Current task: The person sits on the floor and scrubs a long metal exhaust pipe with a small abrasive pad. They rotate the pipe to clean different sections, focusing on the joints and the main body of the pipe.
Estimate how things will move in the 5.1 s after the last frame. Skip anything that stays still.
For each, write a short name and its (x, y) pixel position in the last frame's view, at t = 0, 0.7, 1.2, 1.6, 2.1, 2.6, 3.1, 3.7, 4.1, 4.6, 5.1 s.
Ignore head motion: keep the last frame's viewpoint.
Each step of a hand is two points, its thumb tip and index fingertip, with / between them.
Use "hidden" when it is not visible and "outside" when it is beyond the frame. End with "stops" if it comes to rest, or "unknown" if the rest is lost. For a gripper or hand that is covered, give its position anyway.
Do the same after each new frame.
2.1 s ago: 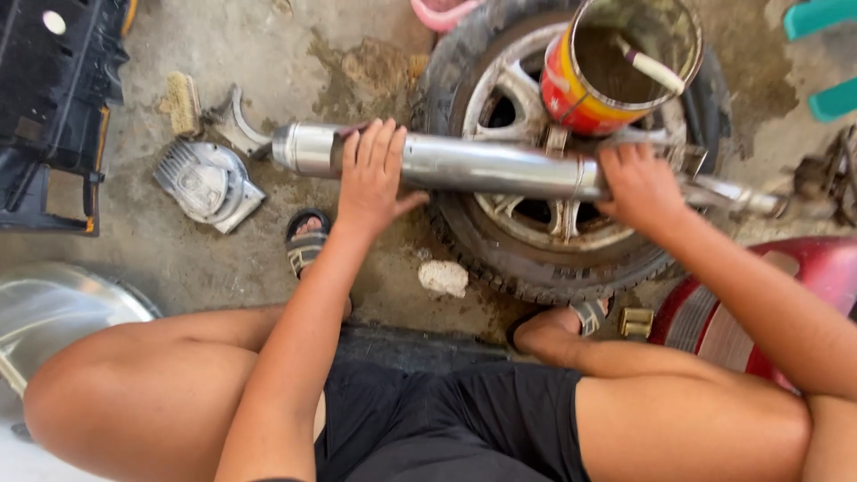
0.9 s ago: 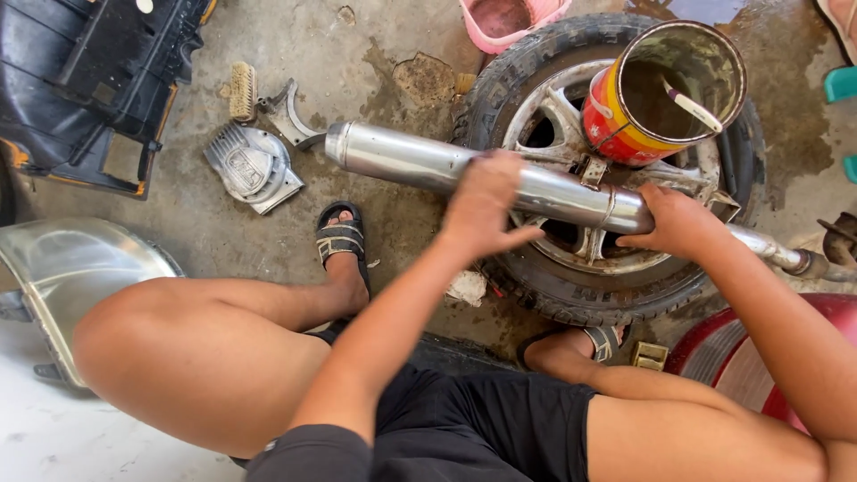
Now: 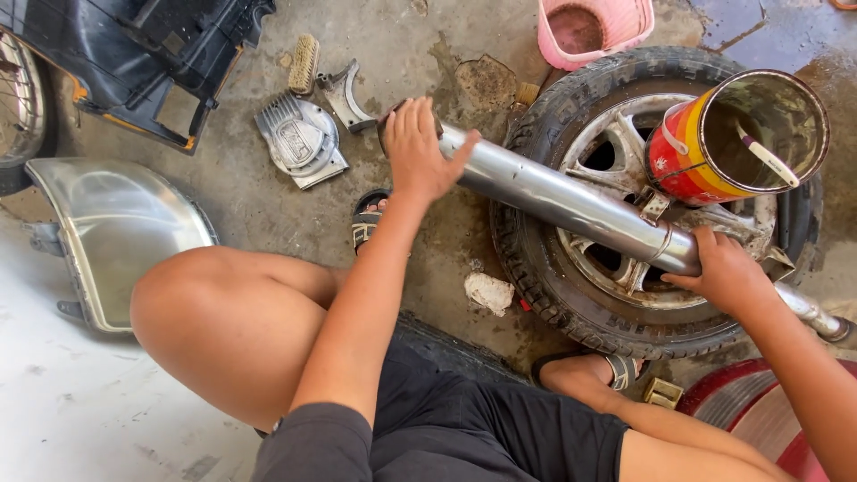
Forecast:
long chrome exhaust pipe: (613, 225) (612, 237) (609, 239) (611, 237) (614, 229) (624, 228) (621, 215) (622, 208) (614, 204) (622, 206) (621, 210)
small maroon abrasive pad: (399, 130) (396, 135) (386, 140) (391, 139) (398, 123) hidden hidden (470, 111) (651, 202) (544, 149) hidden
left hand: (477, 134)/(428, 97) (470, 145)/(437, 125) (462, 154)/(422, 118) (464, 164)/(428, 118) (473, 155)/(427, 104) (635, 272)/(616, 211) (641, 262)/(603, 197) (545, 160)/(502, 94) (680, 290)/(692, 215) (589, 233)/(563, 170) (638, 213)/(588, 204)
right hand: (664, 282)/(696, 239) (662, 286)/(697, 251) (658, 287)/(697, 249) (660, 286)/(697, 245) (663, 282)/(699, 234) (663, 281)/(699, 235) (666, 274)/(698, 228) stops

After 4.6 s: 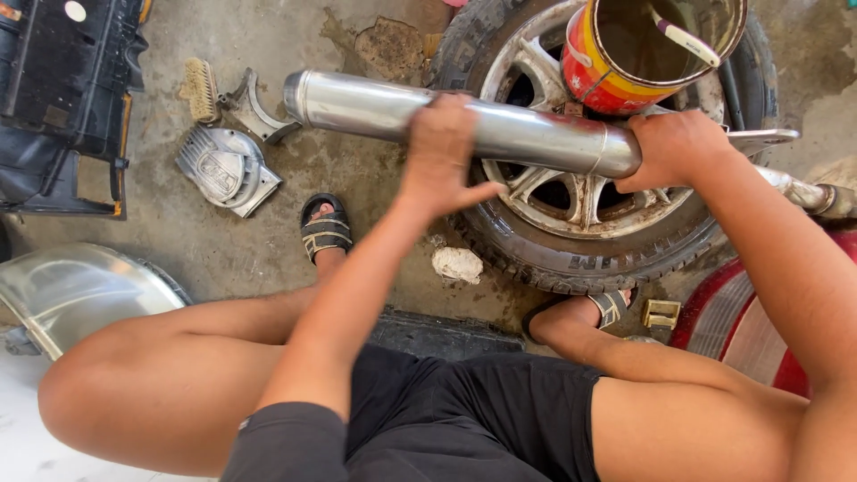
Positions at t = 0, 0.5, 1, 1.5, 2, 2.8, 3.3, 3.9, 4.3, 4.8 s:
small maroon abrasive pad: (439, 110) hidden hidden hidden (561, 134) (414, 111) (304, 94) hidden hidden hidden
left hand: (516, 183)/(465, 126) (545, 151)/(502, 154) (545, 163)/(504, 126) (444, 127)/(421, 81) (632, 204)/(613, 128) (602, 186)/(555, 157) (375, 107)/(351, 104) (467, 130)/(411, 96) (397, 106)/(322, 84) (389, 79)/(352, 94)

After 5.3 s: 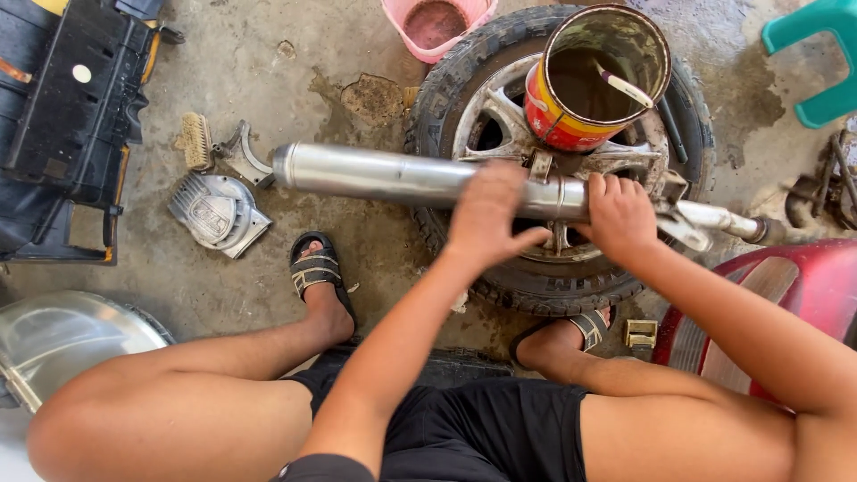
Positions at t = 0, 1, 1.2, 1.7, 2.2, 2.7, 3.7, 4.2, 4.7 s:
long chrome exhaust pipe: (522, 191) (516, 221) (517, 223) (517, 225) (524, 222) (519, 221) (512, 225) stops
small maroon abrasive pad: hidden (447, 199) (469, 203) (462, 208) hidden hidden hidden (481, 219) hidden
left hand: (555, 234)/(525, 177) (513, 289)/(485, 204) (507, 302)/(507, 208) (519, 294)/(505, 204) (536, 297)/(498, 207) (455, 256)/(405, 218) (460, 243)/(429, 192) (552, 291)/(516, 218) (490, 247)/(455, 196)
right hand: (576, 230)/(595, 184) (580, 264)/(585, 212) (582, 267)/(585, 213) (582, 269)/(576, 211) (579, 268)/(581, 216) (580, 269)/(591, 228) (572, 267)/(577, 223) (572, 268)/(574, 220) (569, 263)/(573, 214)

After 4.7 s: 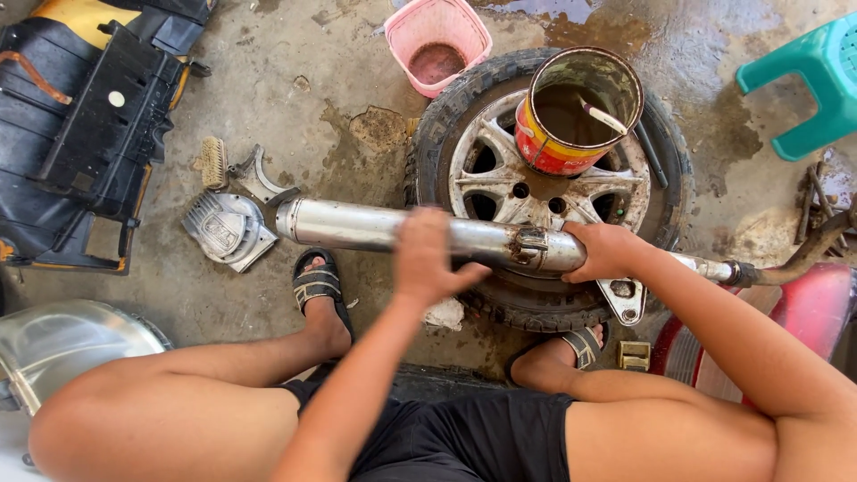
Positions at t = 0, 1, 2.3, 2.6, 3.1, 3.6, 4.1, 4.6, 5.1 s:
small maroon abrasive pad: hidden hidden (464, 236) (311, 228) (461, 231) (383, 229) (299, 227) (469, 233) (374, 231)
left hand: (485, 262)/(454, 215) (436, 264)/(412, 219) (511, 298)/(496, 231) (369, 259)/(325, 215) (505, 295)/(486, 231) (490, 286)/(458, 226) (355, 251)/(310, 212) (519, 305)/(500, 230) (442, 272)/(405, 229)

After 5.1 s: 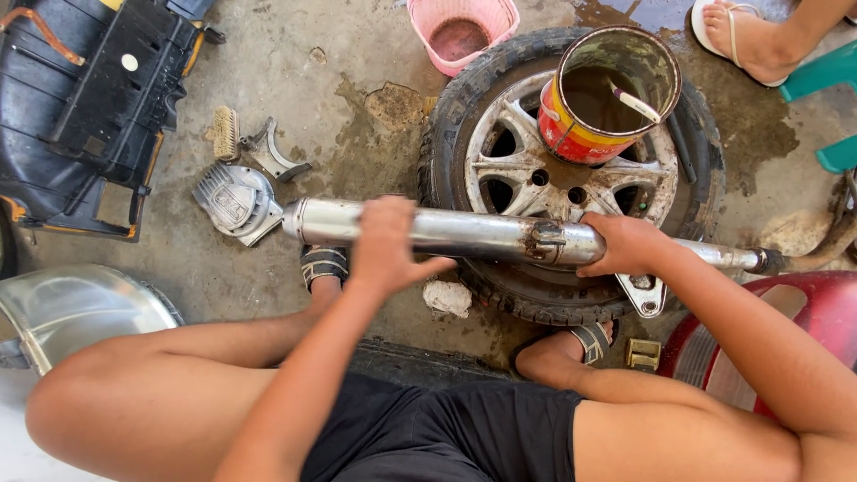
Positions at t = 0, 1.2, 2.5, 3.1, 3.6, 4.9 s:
small maroon abrasive pad: (386, 212) hidden (376, 212) (458, 204) (499, 216) (401, 209)
left hand: (453, 258)/(417, 211) (474, 265)/(455, 216) (420, 258)/(415, 204) (497, 264)/(489, 201) (537, 300)/(528, 217) (473, 270)/(422, 231)
right hand: (576, 279)/(582, 231) (575, 277)/(584, 231) (572, 282)/(595, 242) (571, 287)/(597, 245) (572, 283)/(598, 241) (572, 282)/(604, 242)

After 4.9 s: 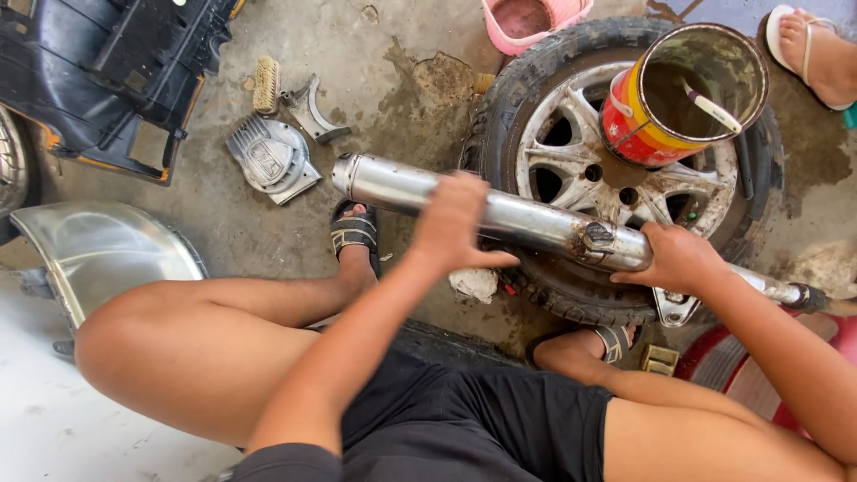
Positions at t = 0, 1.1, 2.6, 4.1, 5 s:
small maroon abrasive pad: (458, 187) (440, 183) (359, 171) (523, 217) hidden
left hand: (524, 258)/(476, 212) (474, 250)/(474, 185) (432, 214)/(381, 154) (575, 306)/(553, 226) (526, 278)/(514, 206)
right hand: (613, 282)/(650, 247) (614, 284)/(643, 243) (613, 277)/(640, 232) (618, 280)/(644, 239) (614, 282)/(638, 240)

